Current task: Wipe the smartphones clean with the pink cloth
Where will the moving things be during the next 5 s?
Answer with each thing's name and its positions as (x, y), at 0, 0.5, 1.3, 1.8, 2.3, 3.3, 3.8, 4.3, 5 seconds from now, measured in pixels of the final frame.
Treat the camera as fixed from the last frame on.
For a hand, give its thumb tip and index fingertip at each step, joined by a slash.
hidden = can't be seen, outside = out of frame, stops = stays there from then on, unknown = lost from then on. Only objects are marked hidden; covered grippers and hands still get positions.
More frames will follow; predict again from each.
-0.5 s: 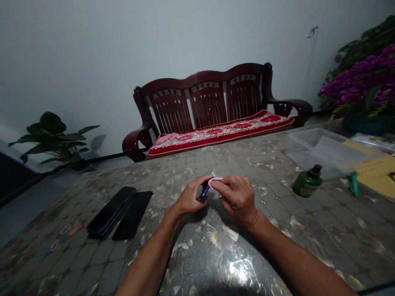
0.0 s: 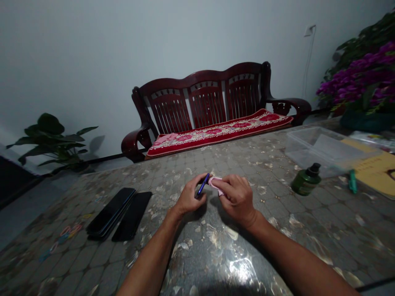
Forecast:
blue-purple smartphone: (202, 186) (196, 186) (206, 201) (205, 202) (204, 202) (205, 202) (204, 198) stops
pink cloth: (215, 183) (217, 184) (218, 196) (215, 199) (221, 182) (207, 184) (207, 180) (206, 179) (204, 179)
left hand: (206, 196)/(209, 175) (202, 187)/(199, 169) (191, 172)/(194, 169) (198, 172)/(201, 172) (195, 193)/(197, 185) (208, 226)/(206, 211) (204, 219)/(205, 209) stops
right hand: (222, 189)/(212, 183) (213, 189)/(209, 186) (216, 201)/(216, 206) (218, 203)/(213, 202) (217, 182)/(216, 182) (212, 189)/(206, 189) (211, 186)/(206, 185) (209, 184)/(204, 183) (206, 185)/(203, 183)

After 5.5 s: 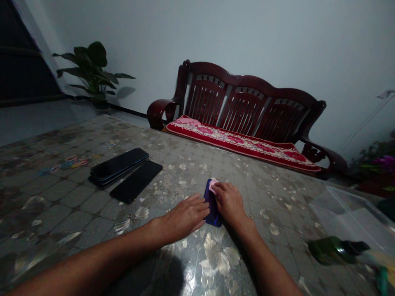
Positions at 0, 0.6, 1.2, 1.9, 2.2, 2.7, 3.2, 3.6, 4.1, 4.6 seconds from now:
pink cloth: (214, 185) (213, 182) (213, 181) (212, 182) (210, 194) (212, 198) (217, 194) (223, 189) (223, 193) (223, 204)
right hand: (217, 193)/(211, 188) (215, 189)/(209, 186) (215, 188)/(210, 187) (213, 188)/(209, 188) (214, 199)/(207, 197) (216, 205)/(209, 203) (221, 201)/(215, 200) (224, 194)/(220, 194) (225, 198)/(220, 200) (225, 206)/(220, 209)

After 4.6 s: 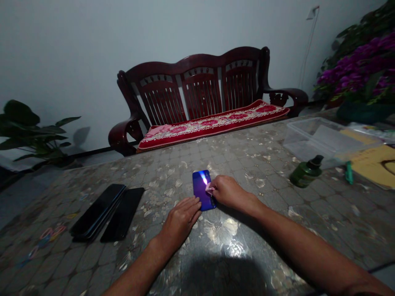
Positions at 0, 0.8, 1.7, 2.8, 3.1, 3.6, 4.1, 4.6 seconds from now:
blue-purple smartphone: (204, 190) (204, 187) (202, 190) (202, 196) (202, 195) (205, 200) stops
pink cloth: (209, 189) (216, 186) (219, 177) (208, 180) (207, 177) stops
left hand: (199, 210)/(203, 205) (198, 210)/(203, 196) (196, 203)/(204, 179) (207, 207)/(195, 198) (210, 205)/(196, 198) (204, 227)/(205, 202) (200, 222)/(206, 204) (199, 223)/(205, 205)
right hand: (211, 189)/(210, 194) (217, 183)/(215, 189) (223, 175)/(218, 176) (210, 187)/(210, 187) (209, 183)/(209, 184) (208, 183)/(207, 183) (206, 181)/(204, 181) (208, 180)/(205, 180)

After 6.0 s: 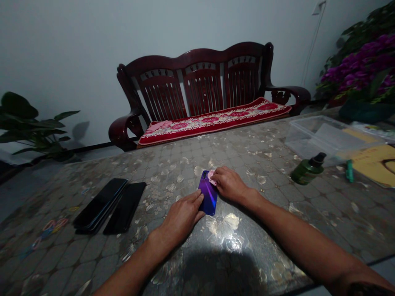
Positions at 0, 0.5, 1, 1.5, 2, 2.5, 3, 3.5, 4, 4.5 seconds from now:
pink cloth: (212, 177) (212, 174) (211, 177) (209, 170) (205, 169) (205, 170) (204, 173) (203, 167) (202, 167) (200, 168)
right hand: (215, 182)/(213, 183) (216, 177)/(213, 179) (215, 179)/(213, 181) (210, 170)/(205, 171) (208, 172)/(204, 173) (208, 173)/(204, 174) (208, 175)/(204, 176) (206, 168)/(203, 170) (204, 167)/(202, 170) (204, 168)/(199, 171)

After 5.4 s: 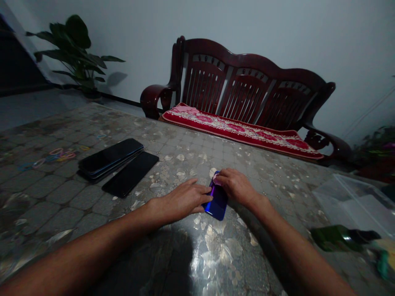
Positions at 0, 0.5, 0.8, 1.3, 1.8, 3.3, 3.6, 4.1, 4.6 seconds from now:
pink cloth: (217, 179) (222, 172) (221, 176) (222, 172) (220, 180) (219, 185) (226, 181) (224, 201) (224, 206)
left hand: (204, 211)/(213, 204) (203, 211)/(213, 203) (204, 210)/(214, 203) (203, 210)/(213, 203) (204, 210)/(214, 203) (207, 209)/(213, 202) (211, 212)/(215, 203) (209, 201)/(220, 192) (207, 194)/(231, 187)
right hand: (219, 183)/(215, 185) (225, 176)/(221, 178) (225, 180)/(219, 179) (224, 175)/(221, 175) (224, 182)/(221, 183) (222, 190)/(217, 190) (228, 187)/(222, 187) (230, 207)/(223, 207) (227, 212)/(224, 213)

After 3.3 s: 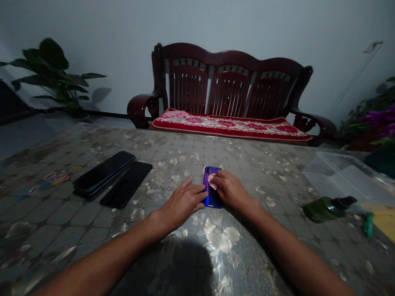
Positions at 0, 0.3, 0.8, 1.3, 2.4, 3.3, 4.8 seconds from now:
pink cloth: (212, 181) (219, 176) (219, 195) (219, 200) (219, 186) (216, 185) (223, 179)
left hand: (204, 205)/(209, 198) (208, 207)/(211, 199) (205, 198)/(214, 187) (203, 191)/(225, 181) (206, 196)/(199, 179) (193, 203)/(200, 189) (203, 202)/(200, 189)
right hand: (216, 185)/(211, 186) (221, 181)/(216, 182) (224, 200)/(218, 201) (222, 204)/(220, 206) (222, 192)/(218, 192) (220, 189)/(215, 189) (225, 182)/(219, 181)

